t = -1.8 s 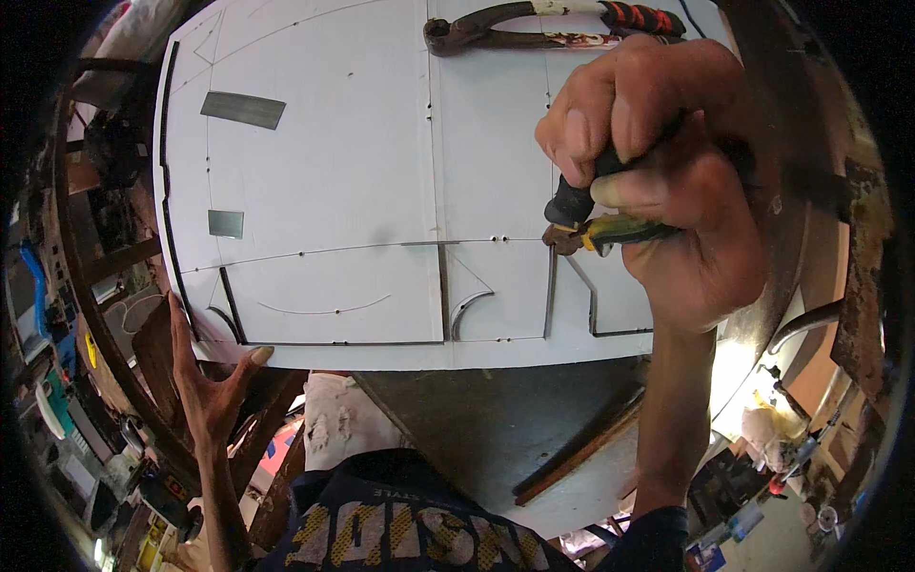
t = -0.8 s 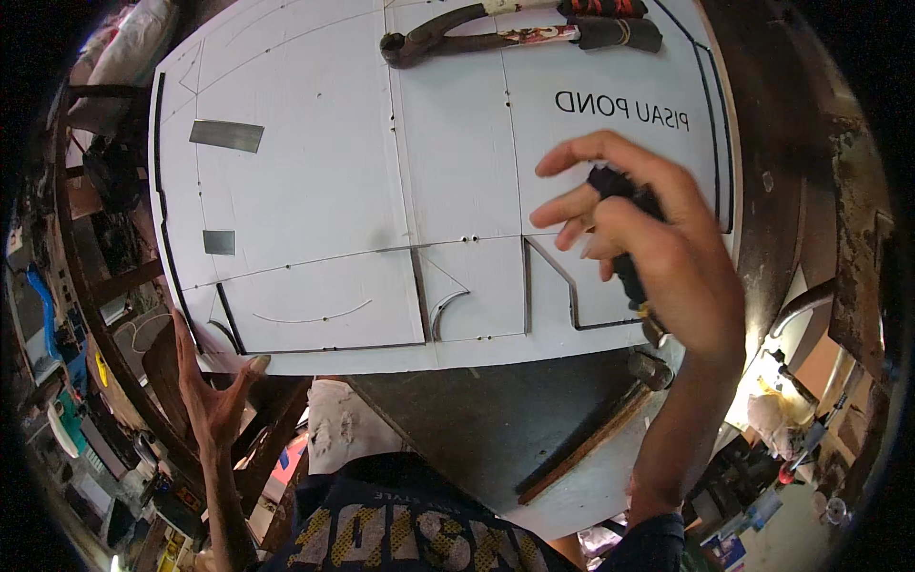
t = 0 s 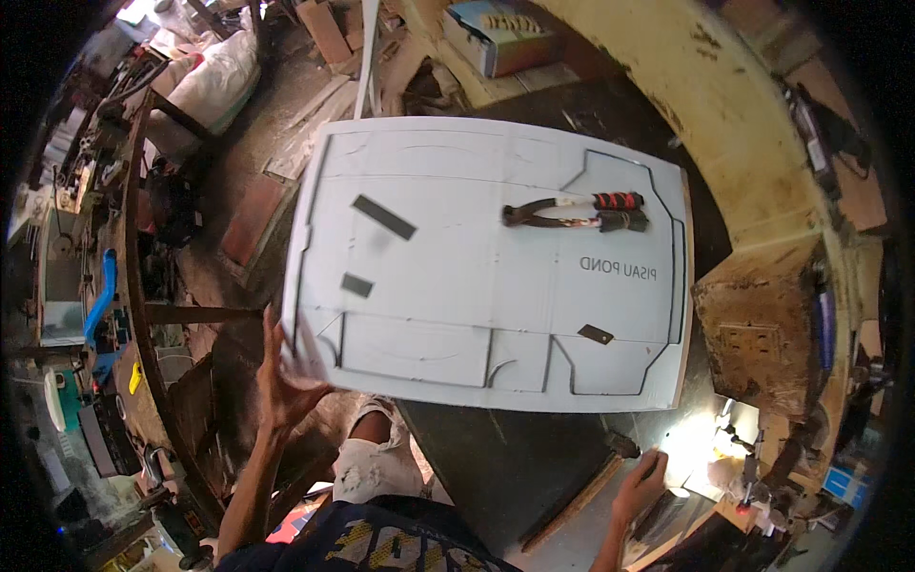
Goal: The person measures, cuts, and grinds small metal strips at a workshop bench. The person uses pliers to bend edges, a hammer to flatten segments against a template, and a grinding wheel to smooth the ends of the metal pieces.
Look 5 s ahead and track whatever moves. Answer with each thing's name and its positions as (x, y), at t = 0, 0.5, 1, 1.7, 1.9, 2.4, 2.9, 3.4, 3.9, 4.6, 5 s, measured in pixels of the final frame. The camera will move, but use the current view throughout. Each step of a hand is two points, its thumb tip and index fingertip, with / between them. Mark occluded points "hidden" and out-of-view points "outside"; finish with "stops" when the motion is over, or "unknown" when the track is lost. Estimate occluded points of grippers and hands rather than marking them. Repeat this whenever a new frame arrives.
black and yellow handled pliers: (650, 469) (617, 495) stops
left hand: (342, 380)/(279, 311) (283, 372)/(275, 324) (102, 282)/(97, 279) (181, 295)/(182, 301) (157, 212)/(162, 211) (96, 163)/(94, 165) (92, 199)/(90, 201) (93, 208)/(88, 213) (107, 183)/(106, 186) (109, 192)/(107, 198) (102, 197)/(103, 201)
right hand: (652, 450)/(649, 454) (456, 414)/(448, 411) (279, 212)/(277, 203) (239, 73)/(241, 73) (210, 64)/(212, 64) (154, 70)/(157, 68) (150, 103)/(154, 98) (152, 100)/(158, 95) (155, 98)/(159, 93) (201, 56)/(206, 54) (188, 64)/(197, 60)

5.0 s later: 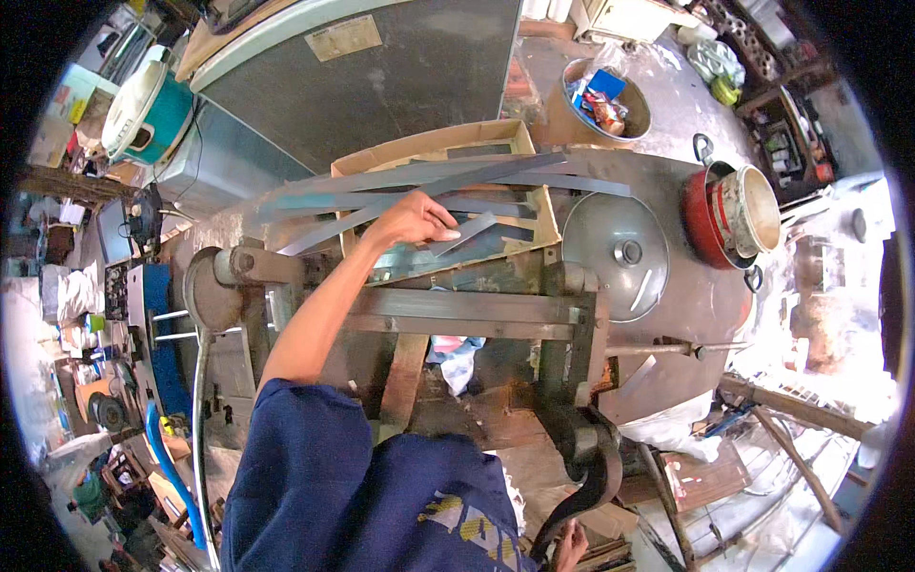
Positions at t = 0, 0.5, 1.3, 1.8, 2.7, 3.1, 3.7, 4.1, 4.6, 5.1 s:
dark steel strip: (465, 233) (514, 312) (553, 303) (552, 309) outside outside (185, 554) (216, 566) (212, 563) (221, 570)
curved dark iron shear lever: (589, 493) (593, 502) (650, 475) (592, 490) hidden hidden hidden hidden hidden hidden
left hand: (454, 240)/(454, 230) (474, 326)/(491, 315) (531, 318)/(552, 310) (524, 312)/(542, 308) outside outside (192, 558)/(193, 556) (212, 565)/(215, 564) (212, 566)/(214, 563) (218, 569)/(221, 565)
right hand: (566, 523)/(567, 523) (565, 548)/(554, 549) outside (551, 527)/(539, 531) outside outside (178, 553)/(178, 549) outside outside outside

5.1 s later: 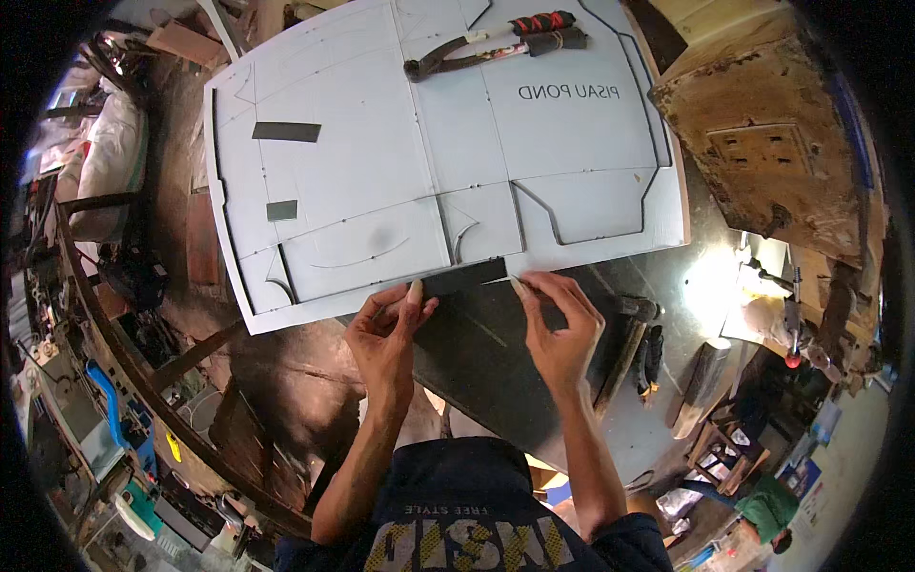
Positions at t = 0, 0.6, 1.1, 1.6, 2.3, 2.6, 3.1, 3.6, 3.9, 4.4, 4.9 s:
dark steel strip: (465, 277) (476, 275) (481, 274) (485, 269) (485, 270) (487, 271) (484, 271) (466, 277) (259, 358) (45, 322) (38, 226)
small pointed metal marking blade: (499, 282) (509, 265) (505, 274) (465, 270) (464, 272) (463, 273) (463, 272) (498, 335) hidden hidden hidden
left hand: (414, 295)/(412, 287) (432, 285)/(424, 283) (434, 284)/(429, 282) (433, 286)/(428, 283) (433, 287)/(430, 282) (434, 286)/(430, 282) (434, 286)/(430, 283) (420, 288)/(422, 286) (227, 336)/(234, 323) (54, 345)/(53, 328) (40, 250)/(41, 241)
right hand: (532, 284)/(535, 272) (521, 276)/(527, 264) (518, 289)/(524, 274) (475, 288)/(481, 268) (474, 291)/(479, 270) (472, 296)/(471, 271) (471, 290)/(466, 270) (521, 347)/(538, 317) (299, 384)/(299, 315) (35, 309)/(39, 298) (35, 210)/(38, 205)

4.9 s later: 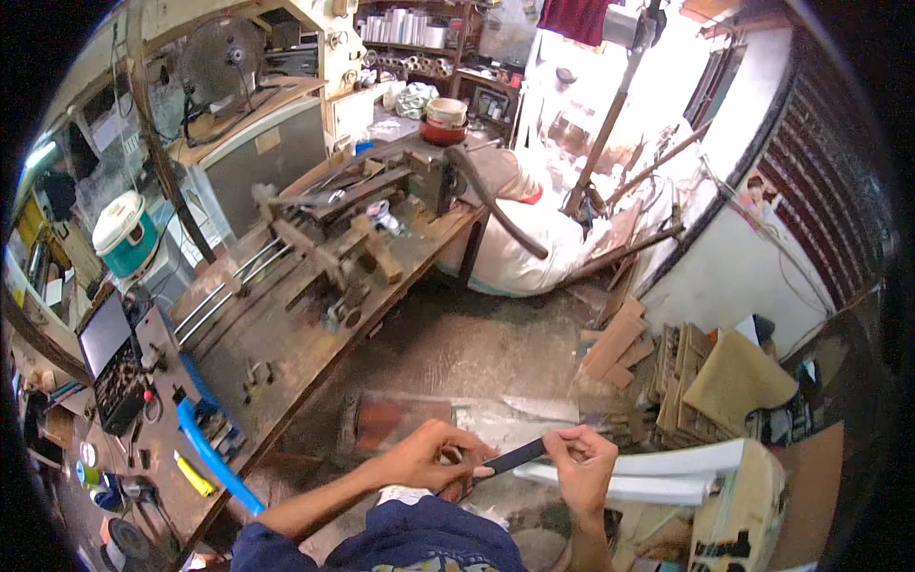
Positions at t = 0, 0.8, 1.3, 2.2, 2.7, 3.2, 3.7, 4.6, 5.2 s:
dark steel strip: (515, 458) (373, 166) (383, 185) (397, 179) (397, 179) (398, 181) (478, 149) outside (224, 556)
curved dark iron shear lever: (493, 207) (475, 188) (494, 231) (488, 184) (493, 192) (507, 252) (502, 172) hidden hidden
left hand: (477, 471)/(488, 456) (366, 178)/(367, 174) (363, 197)/(371, 188) (387, 185)/(394, 179) (385, 185)/(393, 178) (385, 188)/(393, 182) (474, 150)/(477, 150) outside outside
right hand: (543, 436)/(545, 435) (523, 232)/(524, 235) (518, 254)/(523, 266) (501, 154)/(531, 165) (505, 160)/(535, 174) (518, 252)/(524, 264) (490, 176)/(502, 172) outside (202, 542)/(218, 548)

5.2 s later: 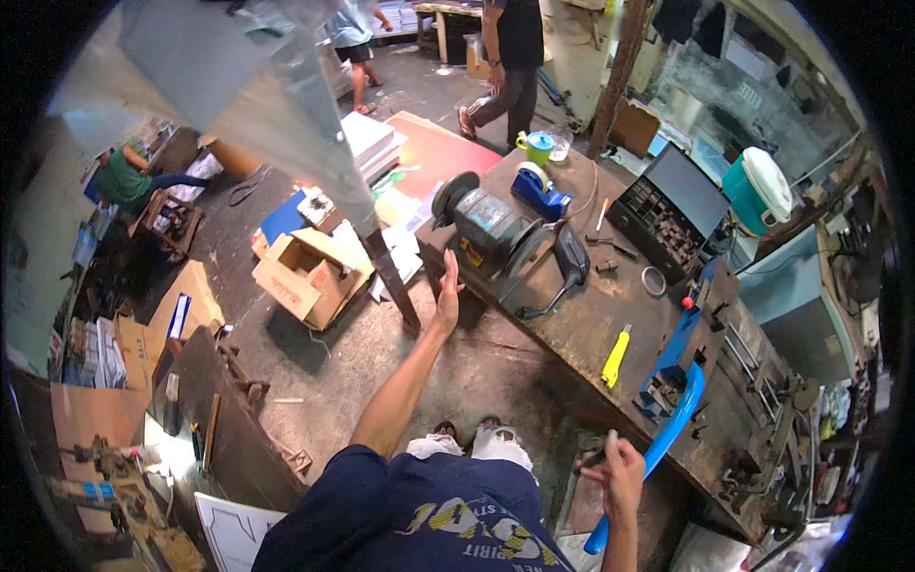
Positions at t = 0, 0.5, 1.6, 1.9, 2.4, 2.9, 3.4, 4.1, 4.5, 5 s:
dark steel strip: (595, 459) (599, 381) (525, 288) (520, 282) (497, 296) (438, 472) (334, 491) (345, 471) (317, 489) (287, 507)
left hand: (443, 267)/(446, 253) (449, 237)/(463, 250) (481, 226)/(480, 250) (486, 225)/(484, 250) (482, 262)/(477, 289) (418, 454)/(429, 460) (329, 481)/(336, 482) (340, 464)/(350, 463) (289, 520)/(283, 525) (278, 519)/(271, 521)
right hand: (609, 435)/(600, 449) (593, 381)/(607, 373) (524, 294)/(530, 289) (517, 287)/(523, 283) (500, 300)/(508, 297) (419, 477)/(430, 479) (243, 505)/(241, 511) (295, 504)/(295, 514) (261, 461)/(260, 471) (258, 464)/(260, 472)

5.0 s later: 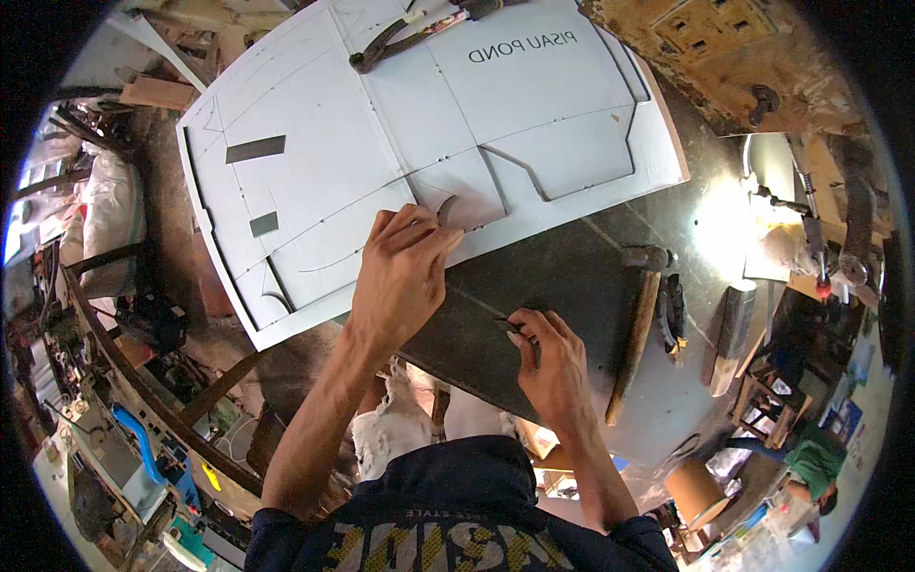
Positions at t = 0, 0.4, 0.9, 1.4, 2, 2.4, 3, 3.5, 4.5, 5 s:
dark steel strip: (419, 297) (472, 229) (468, 233) (406, 242) (97, 403) (80, 390) (118, 409) (117, 405) stops
small pointed metal marking blade: (510, 326) (499, 265) (496, 256) (579, 300) hidden hidden hidden hidden hidden hidden
long chrome lever handle: hidden hidden hidden hidden hidden hidden (86, 391) (85, 403) (75, 431) (76, 433)
left hand: (439, 249)/(455, 233) (441, 251)/(461, 232) (440, 256)/(462, 233) (380, 296)/(386, 284) (104, 423)/(104, 412) (84, 398)/(89, 393) (118, 414)/(122, 415) (112, 398)/(117, 403) stops
right hand: (523, 336)/(518, 318) (508, 258)/(512, 250) (499, 241)/(507, 239) (550, 281)/(575, 262) (85, 379)/(83, 368) (54, 292)/(55, 286) (46, 339)/(48, 338) (50, 428)/(53, 415) (51, 436)/(51, 427) (50, 436)/(51, 427)

